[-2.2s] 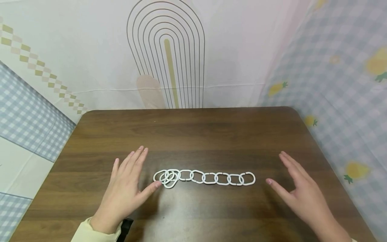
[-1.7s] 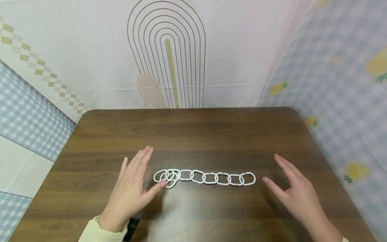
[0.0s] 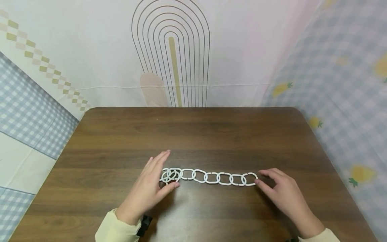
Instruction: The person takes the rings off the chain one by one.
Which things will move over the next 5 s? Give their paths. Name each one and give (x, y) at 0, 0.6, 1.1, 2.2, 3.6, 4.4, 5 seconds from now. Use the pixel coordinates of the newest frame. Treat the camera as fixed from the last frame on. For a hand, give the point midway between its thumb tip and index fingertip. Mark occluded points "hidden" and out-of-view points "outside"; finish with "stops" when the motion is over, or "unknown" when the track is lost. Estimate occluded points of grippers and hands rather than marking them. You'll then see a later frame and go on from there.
left hand: (176, 167) (178, 167) (184, 171) (203, 179) (225, 183) (227, 181) (229, 180)

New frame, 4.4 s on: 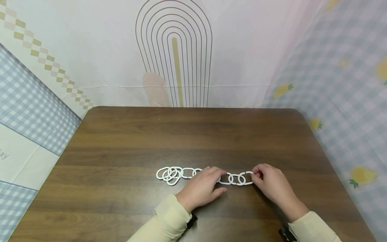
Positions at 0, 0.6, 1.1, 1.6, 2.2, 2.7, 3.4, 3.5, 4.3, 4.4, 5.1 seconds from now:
white plastic ring chain: (190, 173) (191, 174) (191, 175) (191, 176) (188, 179) (183, 178) (179, 178) (180, 178) (178, 175) stops
white plastic C-ring: (246, 178) (245, 176) (243, 175) (238, 176) (233, 176) (231, 178) (222, 179) (222, 179) (219, 181) (218, 181) (217, 174)
white plastic C-ring: (237, 179) (237, 183) (236, 181) (232, 183) (228, 187) (226, 182) (215, 177) (214, 177) (210, 175) stops
left hand: (228, 180) (229, 179) (228, 178) (234, 175) (232, 180) (226, 176) (214, 171) (214, 172) (211, 171) (210, 170) (211, 168)
right hand: (254, 175) (253, 174) (250, 171) (245, 173) (242, 172) (240, 175) (233, 181) (232, 182) (228, 185) (227, 184) (224, 183)

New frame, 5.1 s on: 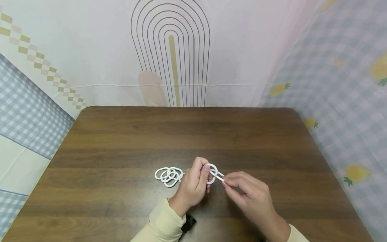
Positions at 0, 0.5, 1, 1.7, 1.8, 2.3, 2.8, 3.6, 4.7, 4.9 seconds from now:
white plastic C-ring: (218, 175) (216, 176) (218, 174) (227, 168) (229, 168) (236, 166) (239, 166) (242, 163) (245, 156) (245, 156)
left hand: (211, 168) (210, 167) (207, 166) (207, 166) (206, 166) (206, 165) (206, 165) (205, 164) (215, 168) (215, 167)
right hand: (226, 184) (223, 185) (225, 181) (234, 173) (235, 172) (241, 170) (244, 170) (244, 168) (246, 163) (246, 163)

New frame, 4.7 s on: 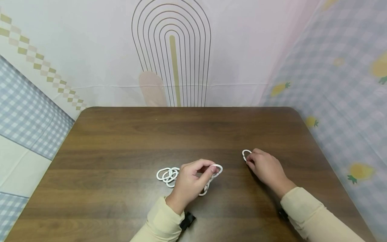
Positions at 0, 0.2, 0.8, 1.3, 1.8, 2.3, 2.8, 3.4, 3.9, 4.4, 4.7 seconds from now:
white plastic ring chain: (180, 179) (180, 179) (190, 181) (190, 181) (190, 181) (191, 180) (190, 181) (190, 181) (194, 182) (196, 183) (199, 184)
right hand: (248, 162) (248, 162) (249, 162) (249, 163) (241, 167) (231, 170) (222, 176) (217, 178) (218, 177) (220, 174) (222, 171)

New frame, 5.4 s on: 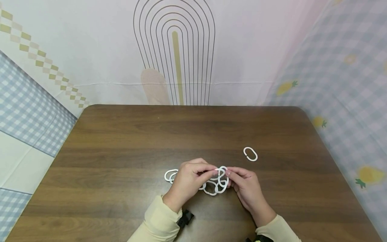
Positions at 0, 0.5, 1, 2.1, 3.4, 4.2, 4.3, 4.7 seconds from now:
white plastic C-ring: (219, 173) (219, 172) (218, 172) (208, 168) (176, 156) (173, 157) stops
left hand: (219, 171) (219, 171) (220, 171) (209, 163) (176, 152) (172, 154) stops

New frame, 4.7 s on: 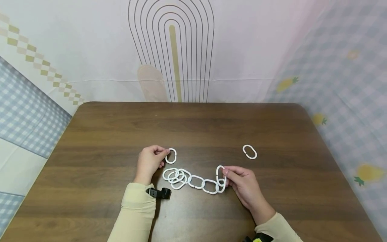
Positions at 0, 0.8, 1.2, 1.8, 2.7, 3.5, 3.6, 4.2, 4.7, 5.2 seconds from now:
left hand: (170, 152) (171, 151) (184, 154) (199, 165) (210, 177) (208, 174) (208, 173) (207, 172) stops

